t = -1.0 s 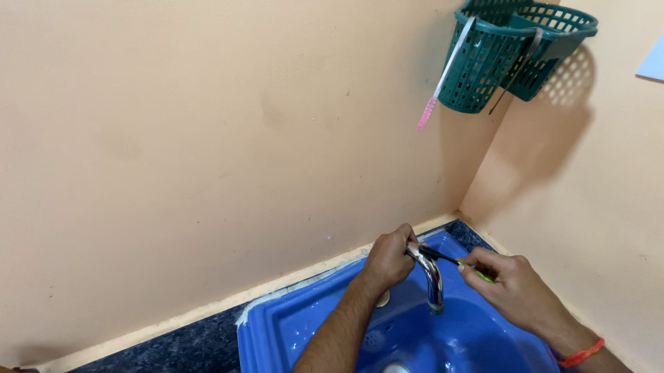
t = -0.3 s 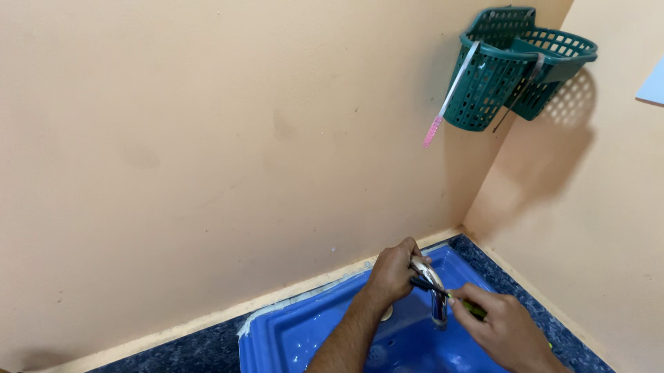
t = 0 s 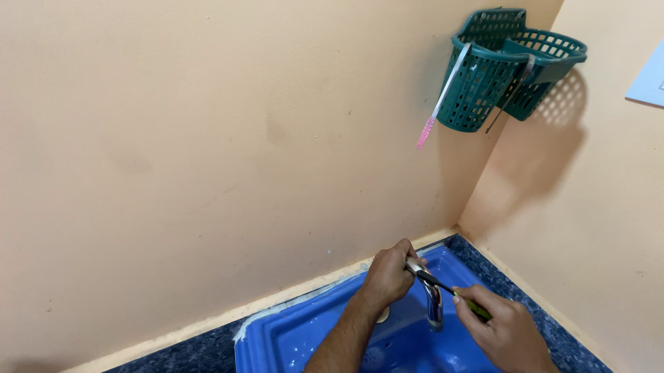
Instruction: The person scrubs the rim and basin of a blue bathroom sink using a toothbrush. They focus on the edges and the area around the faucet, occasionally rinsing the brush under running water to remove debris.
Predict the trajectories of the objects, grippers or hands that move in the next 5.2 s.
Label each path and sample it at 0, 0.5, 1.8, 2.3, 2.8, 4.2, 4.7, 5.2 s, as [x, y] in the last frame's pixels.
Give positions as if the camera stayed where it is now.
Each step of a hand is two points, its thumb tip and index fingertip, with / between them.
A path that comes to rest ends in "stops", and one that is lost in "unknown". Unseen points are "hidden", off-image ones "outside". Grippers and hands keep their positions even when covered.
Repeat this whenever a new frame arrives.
black and green toothbrush: [453, 293] [461, 309] hidden hidden [453, 330] [451, 301] [432, 273] [428, 275]
left hand: [421, 264]/[413, 262] [423, 262]/[413, 261] [427, 261]/[414, 264] [426, 260]/[414, 263] [425, 260]/[412, 263] [423, 259]/[411, 262] [418, 266]/[409, 262] [405, 271]/[407, 260]
right hand: [457, 297]/[461, 291] [464, 314]/[467, 303] unknown

